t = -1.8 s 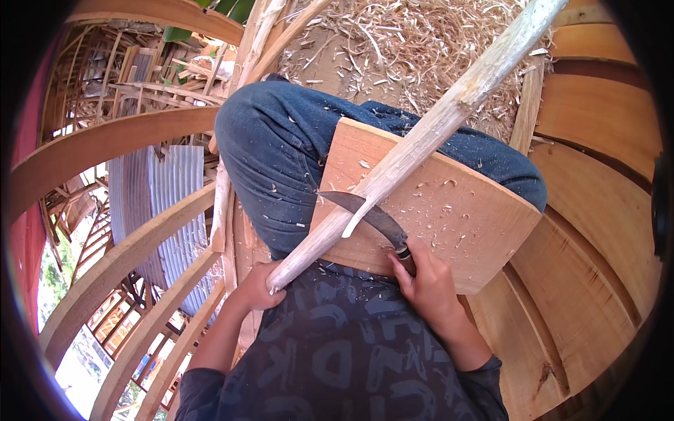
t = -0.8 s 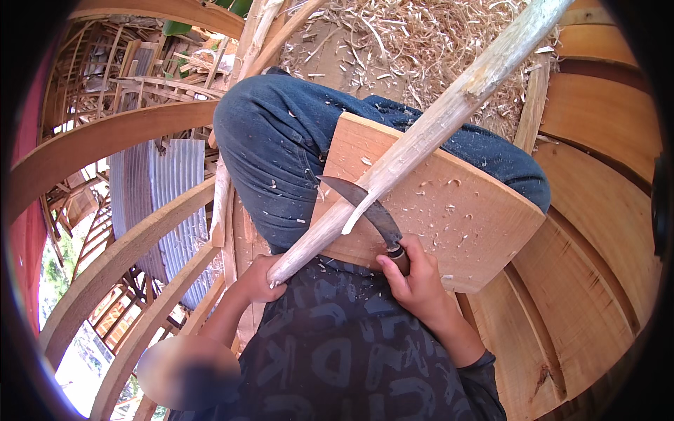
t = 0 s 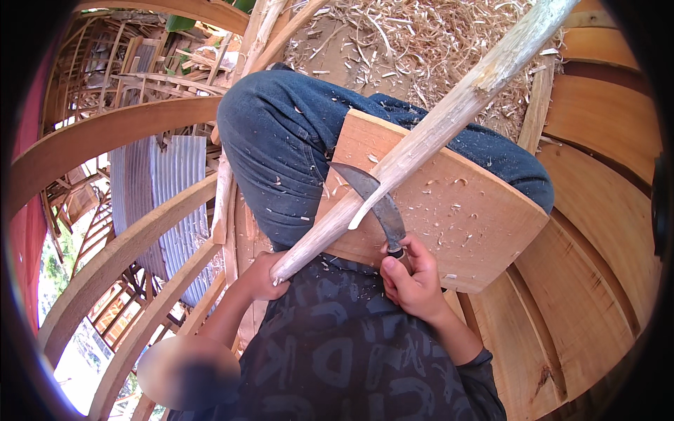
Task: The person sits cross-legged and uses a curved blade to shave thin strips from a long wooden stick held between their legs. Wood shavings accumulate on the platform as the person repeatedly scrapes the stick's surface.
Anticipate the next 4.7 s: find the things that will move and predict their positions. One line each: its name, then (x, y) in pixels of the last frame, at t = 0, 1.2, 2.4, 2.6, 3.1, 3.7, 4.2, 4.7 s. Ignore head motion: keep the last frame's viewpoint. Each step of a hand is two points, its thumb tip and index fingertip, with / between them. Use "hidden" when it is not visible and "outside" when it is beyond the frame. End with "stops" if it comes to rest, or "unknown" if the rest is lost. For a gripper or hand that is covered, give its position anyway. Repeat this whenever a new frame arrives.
curved knife with dark handle: (382, 207) (386, 206) (398, 198) (398, 202) (401, 197) (405, 195) (411, 191) (413, 188)
right hand: (382, 262)/(383, 254) (386, 254)/(399, 238) (393, 252)/(406, 234) (396, 248)/(410, 233) (395, 249)/(409, 232) (396, 248)/(412, 232) (398, 245)/(414, 230) (395, 250)/(406, 234)

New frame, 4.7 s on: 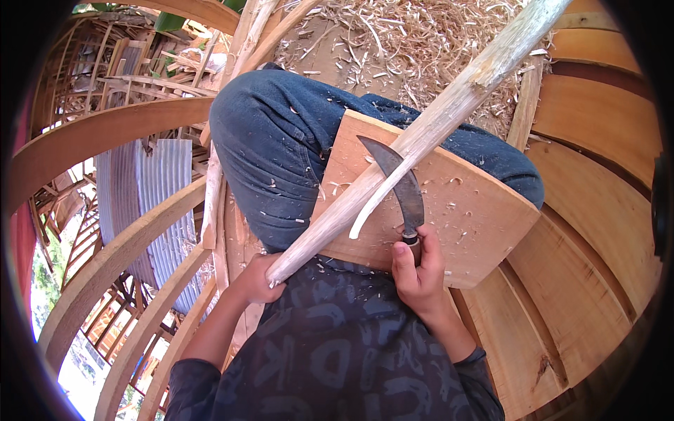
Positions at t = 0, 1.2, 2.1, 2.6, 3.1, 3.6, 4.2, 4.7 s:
curved knife with dark handle: (406, 187) (407, 188) (414, 181) (413, 185) (420, 181) (421, 179) (421, 178) (416, 176)
right hand: (391, 250)/(401, 233) (399, 248)/(392, 236) (395, 244)/(399, 230) (396, 237)/(413, 219) (404, 238)/(417, 218) (409, 246)/(407, 227) (409, 243)/(407, 226) (404, 228)/(421, 207)

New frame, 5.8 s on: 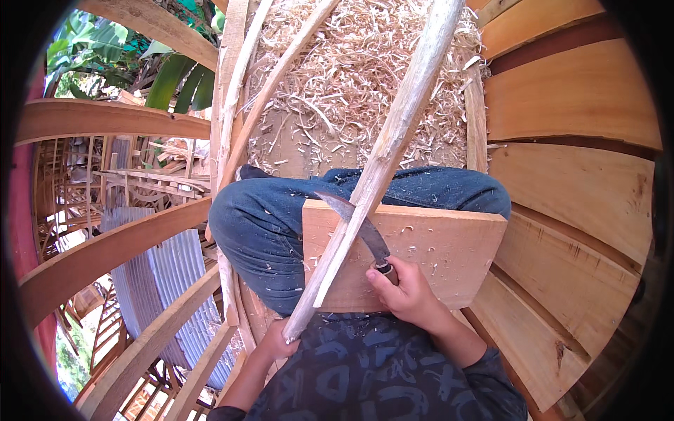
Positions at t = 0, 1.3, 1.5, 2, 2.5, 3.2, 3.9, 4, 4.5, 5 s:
long pale wooden stick: (381, 168) (387, 167) (386, 166) (386, 165) (385, 163) (392, 162) (401, 163) (401, 163) (396, 160) (396, 158)
curved knife with dark handle: (366, 230) (382, 219) (380, 218) (384, 213) (381, 212) (386, 209) (394, 206) (393, 209) (404, 198) (370, 231)
right hand: (367, 275)/(372, 273) (385, 273)/(379, 278) (378, 265)/(378, 264) (378, 266)/(375, 273) (375, 256)/(378, 248) (371, 257)/(378, 255) (378, 254)/(382, 258) (375, 254)/(384, 254) (398, 249)/(391, 257) (394, 254)/(388, 253)

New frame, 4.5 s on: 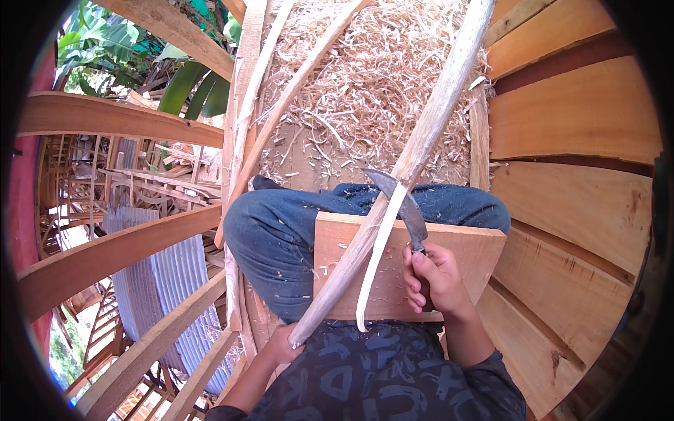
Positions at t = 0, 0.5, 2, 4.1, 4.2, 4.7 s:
long pale wooden stick: (402, 177) (403, 174) (418, 162) stops
curved knife with dark handle: (411, 214) (377, 244) (392, 303) (534, 195) (397, 251) (426, 200)
right hand: (404, 261)/(397, 268) (399, 266)/(394, 264) (398, 312)/(411, 305) (492, 231)/(489, 232) (420, 270)/(421, 272) (431, 233)/(427, 239)

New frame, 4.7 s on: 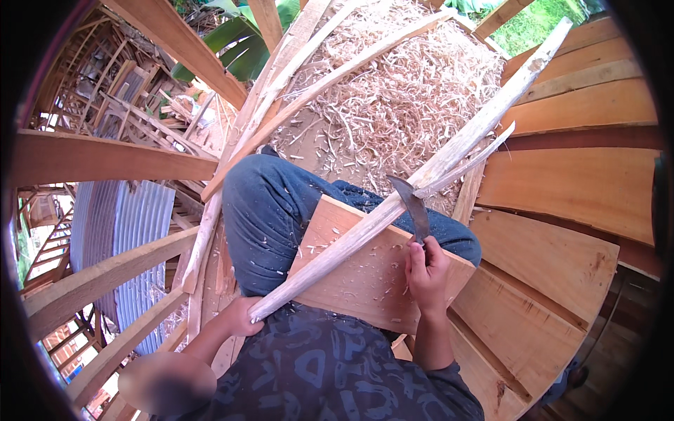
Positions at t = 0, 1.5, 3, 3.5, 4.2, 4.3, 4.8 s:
long pale wooden stick: (417, 181) (409, 188) (388, 208) (388, 208) (388, 206) (390, 204) (383, 204)
curved knife with dark handle: (418, 214) (373, 245) (370, 248) (359, 252) (391, 234) (436, 215) (382, 234)
right hand: (415, 244)/(409, 249) (380, 270)/(389, 266) (373, 265)/(396, 277) (363, 268)/(387, 279) (392, 249)/(415, 263) (431, 230)/(443, 252) (384, 250)/(408, 263)

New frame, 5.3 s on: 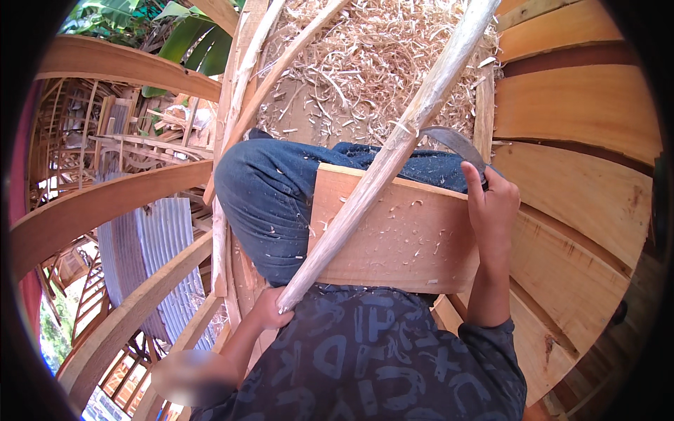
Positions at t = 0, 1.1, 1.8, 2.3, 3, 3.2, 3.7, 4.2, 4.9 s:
long pale wooden stick: (394, 154) (397, 159) (397, 157) (391, 168) (392, 165) (388, 170) (387, 171) (379, 176) (380, 174)
curved knife with dark handle: (464, 148) (390, 190) (412, 190) (373, 228) (480, 161) (376, 217) (468, 160) (414, 176) (436, 156)
right hand: (466, 163)/(483, 186) (411, 195)/(441, 203) (423, 197)/(457, 200) (379, 246)/(412, 252) (476, 181)/(483, 202) (393, 228)/(422, 237) (464, 180)/(479, 207) (419, 192)/(449, 210) (440, 173)/(468, 196)

